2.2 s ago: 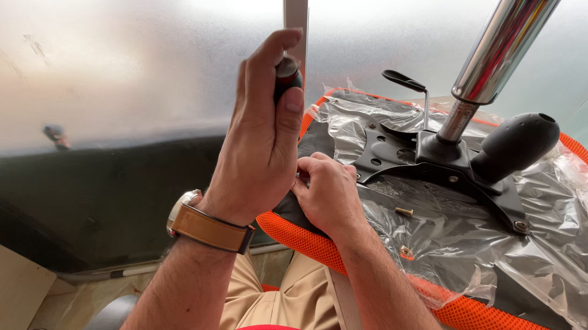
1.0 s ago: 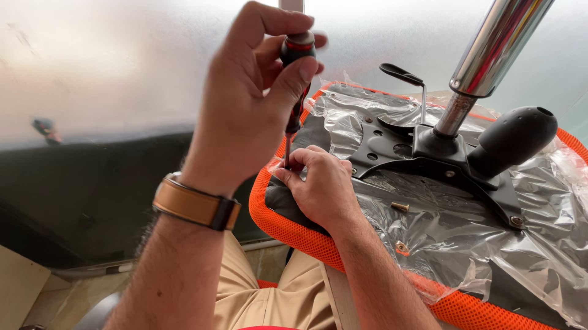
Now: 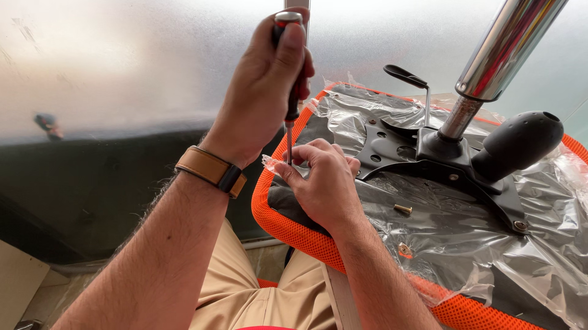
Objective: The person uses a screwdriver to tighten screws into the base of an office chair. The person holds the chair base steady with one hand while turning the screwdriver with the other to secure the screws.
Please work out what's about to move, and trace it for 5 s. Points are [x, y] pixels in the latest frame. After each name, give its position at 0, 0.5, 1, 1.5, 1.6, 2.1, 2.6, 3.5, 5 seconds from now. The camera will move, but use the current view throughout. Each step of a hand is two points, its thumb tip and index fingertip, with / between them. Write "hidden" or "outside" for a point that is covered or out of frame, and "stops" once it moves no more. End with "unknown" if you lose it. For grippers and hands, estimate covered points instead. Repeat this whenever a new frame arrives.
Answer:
red and black screwdriver: [290, 96] [285, 90] [293, 92] [291, 96] [287, 101] [294, 96] [293, 97] [299, 101] [315, 102]
left hand: [298, 38]/[314, 26] [328, 71]/[292, 3] [327, 65]/[331, 21] [312, 67]/[300, 51] [312, 62]/[279, 52] [320, 66]/[315, 31] [319, 74]/[310, 43] [336, 76]/[331, 34] [351, 63]/[373, 33]

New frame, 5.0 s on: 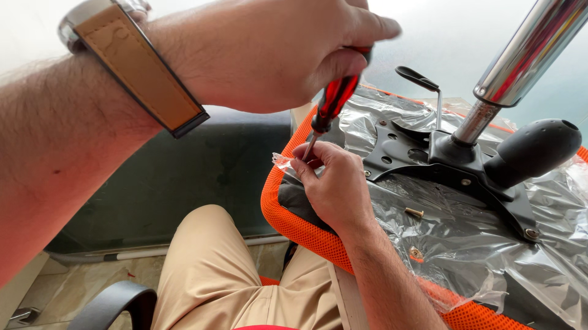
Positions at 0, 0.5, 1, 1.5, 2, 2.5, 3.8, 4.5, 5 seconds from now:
red and black screwdriver: [334, 99] [325, 91] [330, 94] [331, 99] [332, 104] [326, 93] [330, 89] [326, 88] [312, 94]
left hand: [375, 61]/[398, 31] [349, 51]/[366, 13] [371, 64]/[382, 19] [385, 81]/[401, 19] [382, 79]/[386, 29] [365, 77]/[350, 26] [360, 76]/[354, 23] [364, 53]/[351, 12] [338, 38]/[328, 17]

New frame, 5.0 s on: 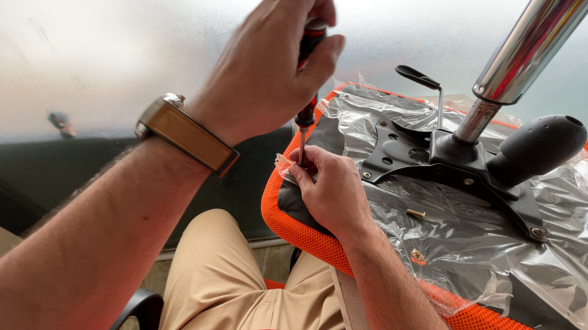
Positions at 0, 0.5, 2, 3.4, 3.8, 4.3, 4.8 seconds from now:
red and black screwdriver: [308, 99] [318, 100] [327, 92] [317, 89] [318, 91] [309, 89] [307, 95]
left hand: [332, 43]/[320, 23] [372, 85]/[351, 28] [362, 93]/[362, 27] [331, 85]/[324, 93] [325, 79]/[299, 13] [360, 67]/[325, 26] [339, 50]/[320, 29]

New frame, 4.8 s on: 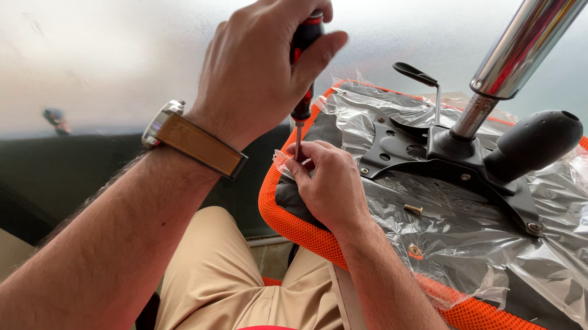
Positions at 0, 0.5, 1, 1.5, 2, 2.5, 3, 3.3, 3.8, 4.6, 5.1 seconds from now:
left hand: [336, 44]/[316, 23] [338, 60]/[326, 3] [315, 46]/[291, 33] [345, 66]/[342, 8] [344, 53]/[340, 10] [344, 36]/[315, 24] [331, 43]/outside [354, 44]/outside [320, 42]/[344, 16] [332, 55]/[308, 34] [340, 54]/[315, 17]
right hand: [287, 161]/[291, 152] [285, 161]/[292, 153] [286, 163]/[290, 155] [283, 171]/[293, 150] [283, 170]/[294, 146] [292, 146]/[300, 129] [300, 120]/[321, 102] [304, 112]/[340, 84] [298, 112]/[297, 96] [284, 126]/[312, 116] [282, 117]/[318, 91]

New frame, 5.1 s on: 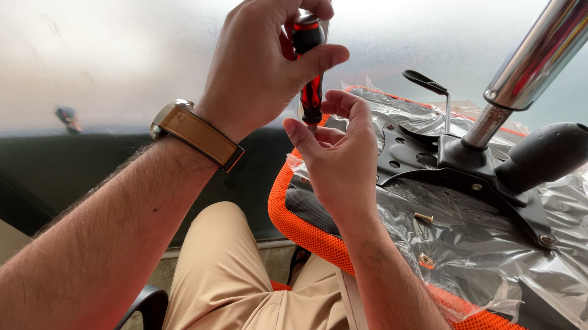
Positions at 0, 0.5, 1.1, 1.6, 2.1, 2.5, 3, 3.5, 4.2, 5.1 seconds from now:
red and black screwdriver: [311, 95] [330, 104] [300, 106] [281, 102] [288, 106] [282, 107] [262, 111] [259, 113] [255, 111] [261, 121]
small black screw: hidden [313, 183] [319, 174] [313, 181] [314, 178] [315, 175] [330, 157] hidden hidden [304, 168]
left hand: [349, 54]/[324, 18] [347, 73]/[359, 22] [318, 109]/[291, 61] [294, 101]/[260, 42] [300, 112]/[273, 57] [293, 114]/[264, 57] [274, 115]/[239, 67] [270, 117]/[227, 73] [269, 113]/[227, 68] [272, 121]/[242, 79]
right hand: [289, 117]/[325, 92] [312, 117]/[319, 98] [300, 172]/[302, 164] [296, 179]/[308, 172] [310, 173]/[305, 169] [319, 176]/[311, 162] [332, 148]/[328, 136] [311, 178]/[308, 161] [324, 206]/[314, 180] [299, 171]/[298, 152]

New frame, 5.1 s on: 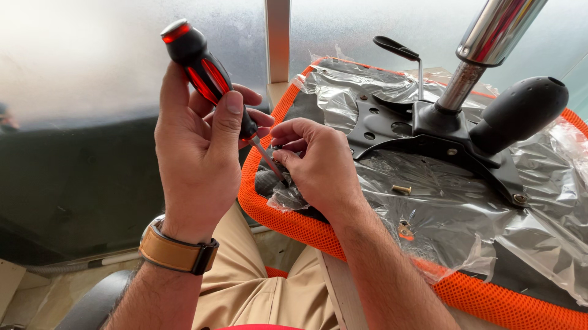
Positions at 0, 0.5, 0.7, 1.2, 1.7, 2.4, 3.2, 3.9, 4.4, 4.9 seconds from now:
red and black screwdriver: [224, 99] [216, 103] [217, 103] [198, 72] [249, 69] [270, 55] [249, 55] [230, 60] [304, 65] [286, 59]
left hand: [235, 98]/[199, 53] [225, 98]/[184, 48] [226, 98]/[183, 46] [208, 65]/[158, 16] [263, 61]/outside [286, 55]/outside [262, 45]/outside [233, 47]/[222, 13] [312, 78]/[326, 17] [317, 64]/[306, 16]
right hand: [274, 154]/[271, 134] [274, 154]/[273, 133] [273, 154]/[273, 133] [273, 160]/[273, 138] stops

